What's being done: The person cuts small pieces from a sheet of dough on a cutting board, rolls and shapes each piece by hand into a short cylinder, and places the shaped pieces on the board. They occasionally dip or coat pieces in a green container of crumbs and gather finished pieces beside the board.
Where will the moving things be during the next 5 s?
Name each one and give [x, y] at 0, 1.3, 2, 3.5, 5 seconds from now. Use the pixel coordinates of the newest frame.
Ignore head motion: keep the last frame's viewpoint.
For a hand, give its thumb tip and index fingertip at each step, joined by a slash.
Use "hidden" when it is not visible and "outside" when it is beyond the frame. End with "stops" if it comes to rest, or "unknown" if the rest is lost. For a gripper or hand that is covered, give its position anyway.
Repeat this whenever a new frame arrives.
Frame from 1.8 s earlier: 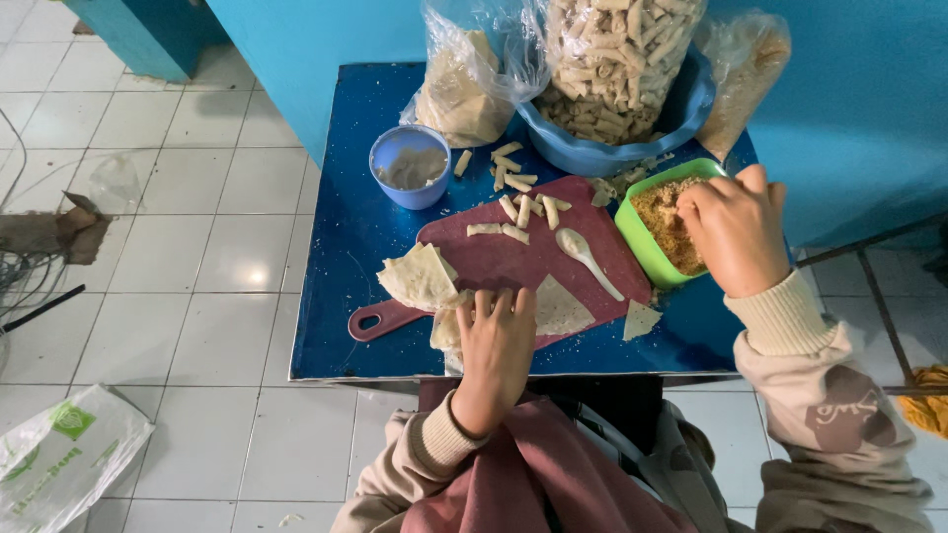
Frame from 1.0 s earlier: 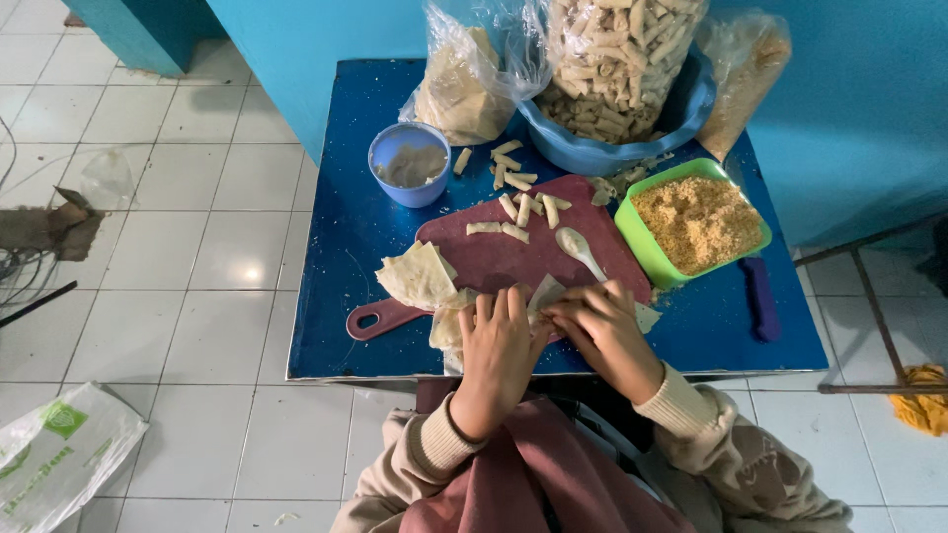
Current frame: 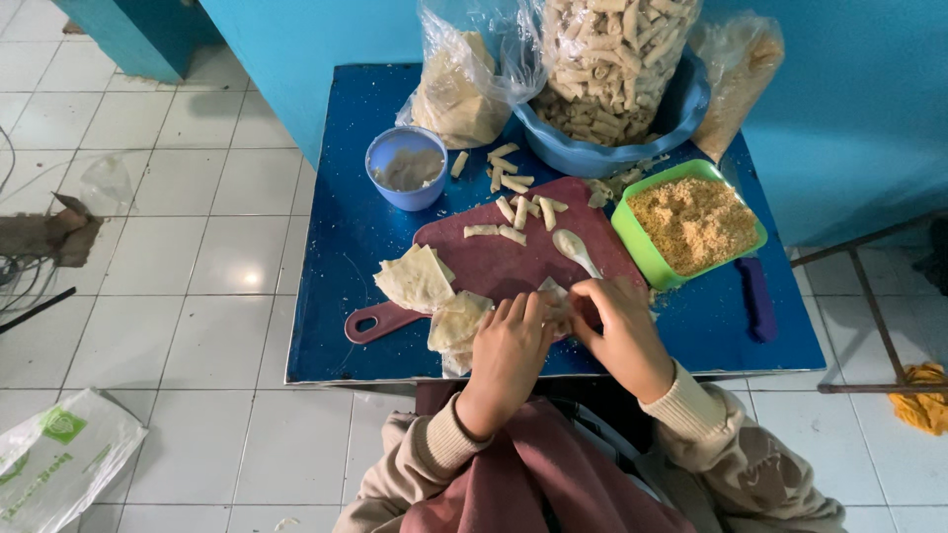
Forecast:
thin dough wrapper piece: [554, 306] [548, 299] [547, 293] [530, 234] [530, 234]
thin dough wrapper piece: hidden hidden hidden [512, 285] [551, 300]
left hand: [550, 323]/[543, 308] [545, 303]/[538, 281] [540, 303]/[541, 290] [521, 291]/[510, 291] [546, 333]/[552, 315]
right hand: [571, 316]/[574, 292] [560, 313]/[553, 298] [571, 306]/[565, 288] [603, 265]/[596, 235] [610, 269]/[596, 255]

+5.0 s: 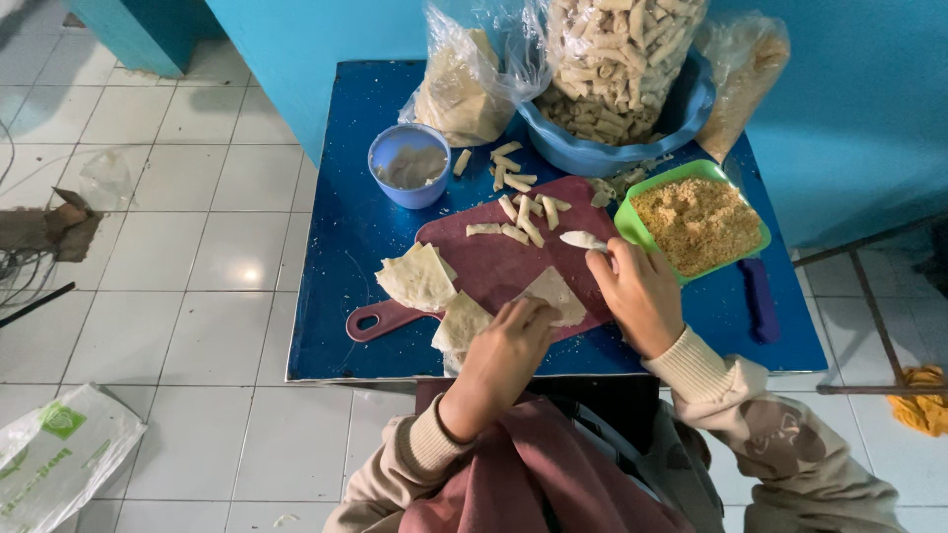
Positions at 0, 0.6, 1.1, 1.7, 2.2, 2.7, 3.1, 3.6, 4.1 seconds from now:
left hand: [547, 332]/[553, 315] [519, 304]/[510, 299] [526, 312]/[520, 301] [540, 324]/[518, 293] [526, 314]/[518, 289] [543, 313]/[533, 296] [543, 316]/[539, 304] [546, 317]/[540, 299] [539, 312]/[533, 306]
right hand: [611, 269]/[597, 255] [664, 219]/[667, 204] [671, 217]/[677, 220] [548, 318]/[539, 298] [555, 311]/[563, 303] [577, 311]/[584, 301] [578, 312]/[586, 301] [562, 322]/[558, 309] [553, 323]/[556, 310]

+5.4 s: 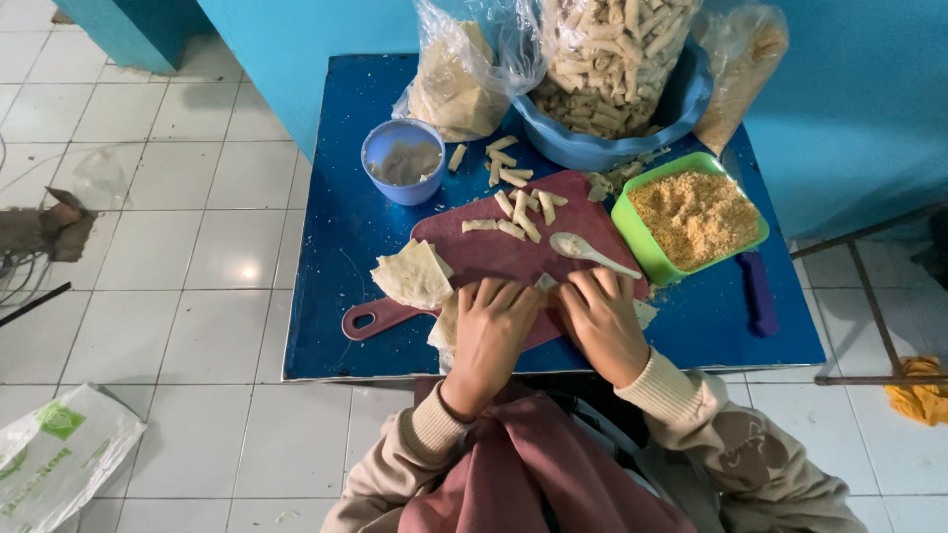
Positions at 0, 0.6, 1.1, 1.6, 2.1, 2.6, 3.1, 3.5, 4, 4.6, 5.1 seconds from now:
white plastic spoon: [585, 252] [585, 252] [585, 252] [585, 252] [585, 252] [585, 252] [585, 252] [585, 252] [577, 249] [569, 267] [583, 241]
thin dough wrapper piece: [545, 287] [535, 286] [525, 204] [520, 200] [520, 200] [520, 200] hidden hidden hidden hidden hidden
thin dough wrapper piece: hidden hidden hidden [485, 321] [482, 280] [518, 299] [551, 307] [541, 283] [560, 290] stops
thin dough wrapper piece: hidden hidden hidden hidden hidden hidden [442, 283] [483, 315] [453, 309] stops
left hand: [539, 306]/[539, 295] [495, 299]/[493, 279] [504, 331]/[493, 313] [481, 330]/[478, 322] [471, 289]/[466, 280] [520, 308]/[506, 277] [427, 281]/[410, 256] [491, 324]/[488, 299] [537, 318]/[548, 296] stops
right hand: [566, 308]/[565, 288] [557, 304]/[542, 268] [542, 218]/[547, 171] [536, 312]/[516, 293] [521, 347]/[488, 328] [537, 301]/[537, 286] [583, 307]/[586, 295] [570, 288]/[567, 269] [593, 259]/[588, 227] [588, 290]/[563, 269] [597, 258]/[589, 247]

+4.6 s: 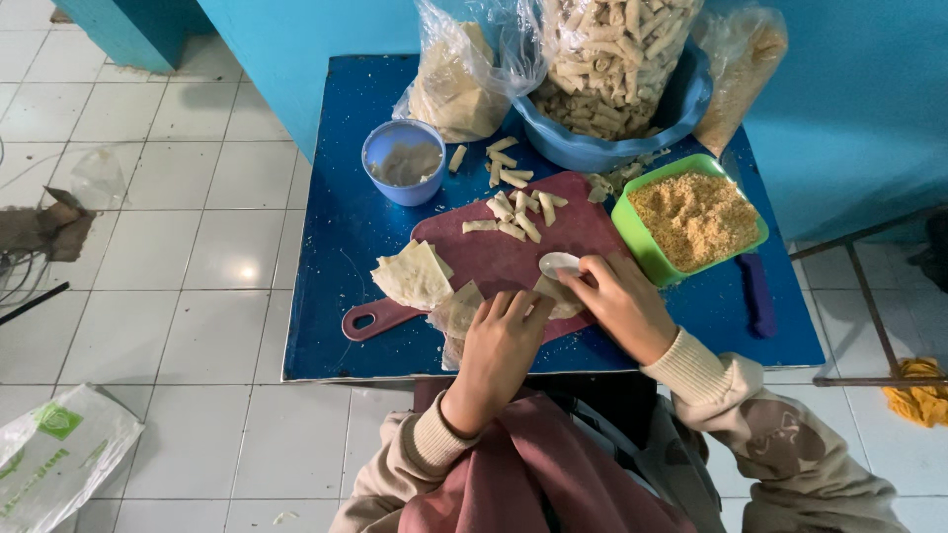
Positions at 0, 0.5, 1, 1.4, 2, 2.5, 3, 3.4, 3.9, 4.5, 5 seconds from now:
white plastic spoon: [569, 268] [584, 242] [582, 253] stops
left hand: [534, 328]/[549, 303] [537, 325]/[547, 302] [530, 313]/[522, 298] [537, 305]/[528, 299] [539, 316]/[521, 292] [546, 313]/[522, 284] [538, 307]/[529, 290] [549, 311]/[540, 296] [551, 315]/[541, 298] [548, 304]/[538, 299] [544, 293]/[536, 270]
right hand: [587, 290]/[562, 269] [596, 259]/[589, 247] [672, 232]/[672, 211] [666, 224]/[671, 223] [572, 288]/[574, 279] [551, 309]/[548, 295] [579, 302]/[588, 287] [573, 301]/[582, 287] [563, 321]/[558, 301] [561, 306]/[558, 294] [558, 306]/[555, 290]

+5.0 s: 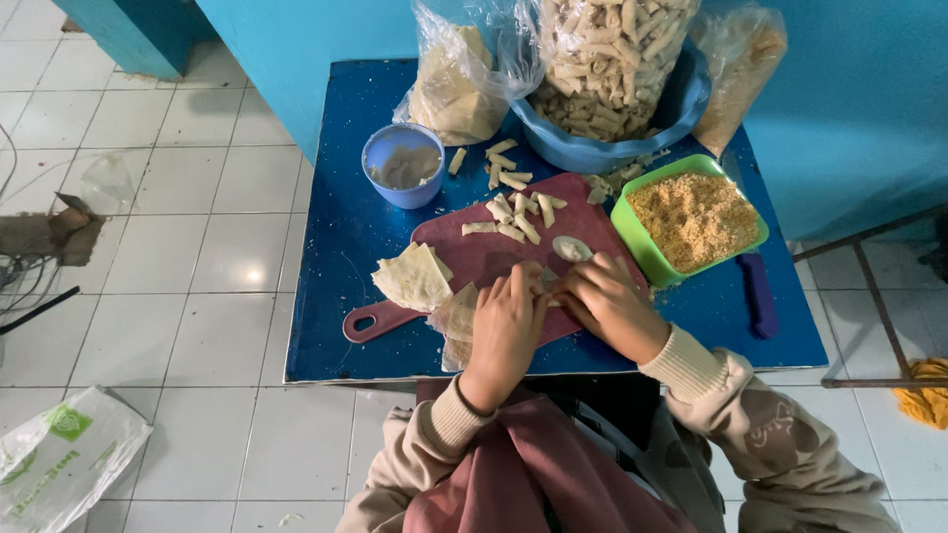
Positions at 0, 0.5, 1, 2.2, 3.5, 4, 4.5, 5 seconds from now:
white plastic spoon: [576, 252] [576, 252] [576, 252] [576, 252] [557, 252] [563, 247] [583, 258] [585, 258]
thin dough wrapper piece: [548, 287] [548, 282] [549, 279] [513, 188] stops
thin dough wrapper piece: [453, 311] [453, 311] [453, 311] [492, 320] [547, 298] stops
left hand: [546, 294]/[538, 272] [543, 303]/[542, 290] [533, 296]/[532, 281] [481, 296]/[480, 287] [541, 325]/[543, 310] [541, 325]/[543, 310] [538, 328]/[543, 310] [528, 318]/[530, 299]
right hand: [561, 307]/[557, 292] [565, 302]/[561, 283] [567, 317]/[555, 289] [606, 269]/[588, 218] [572, 277]/[558, 257] [582, 270]/[568, 254] [611, 266]/[615, 261] [678, 219]/[685, 224]

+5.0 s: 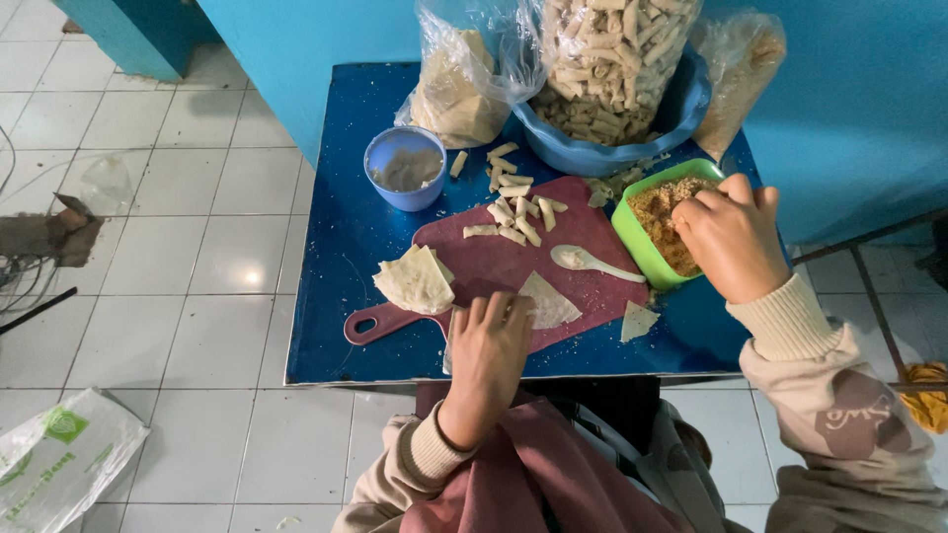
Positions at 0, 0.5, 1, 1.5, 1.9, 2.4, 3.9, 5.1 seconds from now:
thin dough wrapper piece: [547, 303] [541, 304] [532, 301] [534, 299] [539, 302] [539, 299] [536, 295] [525, 284]
left hand: [528, 320]/[530, 302] [515, 316]/[500, 302] [518, 321]/[503, 311] [533, 320]/[515, 311] [534, 314]/[522, 296] [534, 317]/[533, 303] [534, 297]/[524, 278] [499, 297]/[499, 279]
right hand: [677, 223]/[685, 227] [626, 246]/[630, 245] [542, 319]/[534, 304] [544, 309]/[550, 296] [564, 310]/[571, 299] [553, 312]/[551, 294] [551, 308]/[546, 296] [546, 306]/[532, 273]

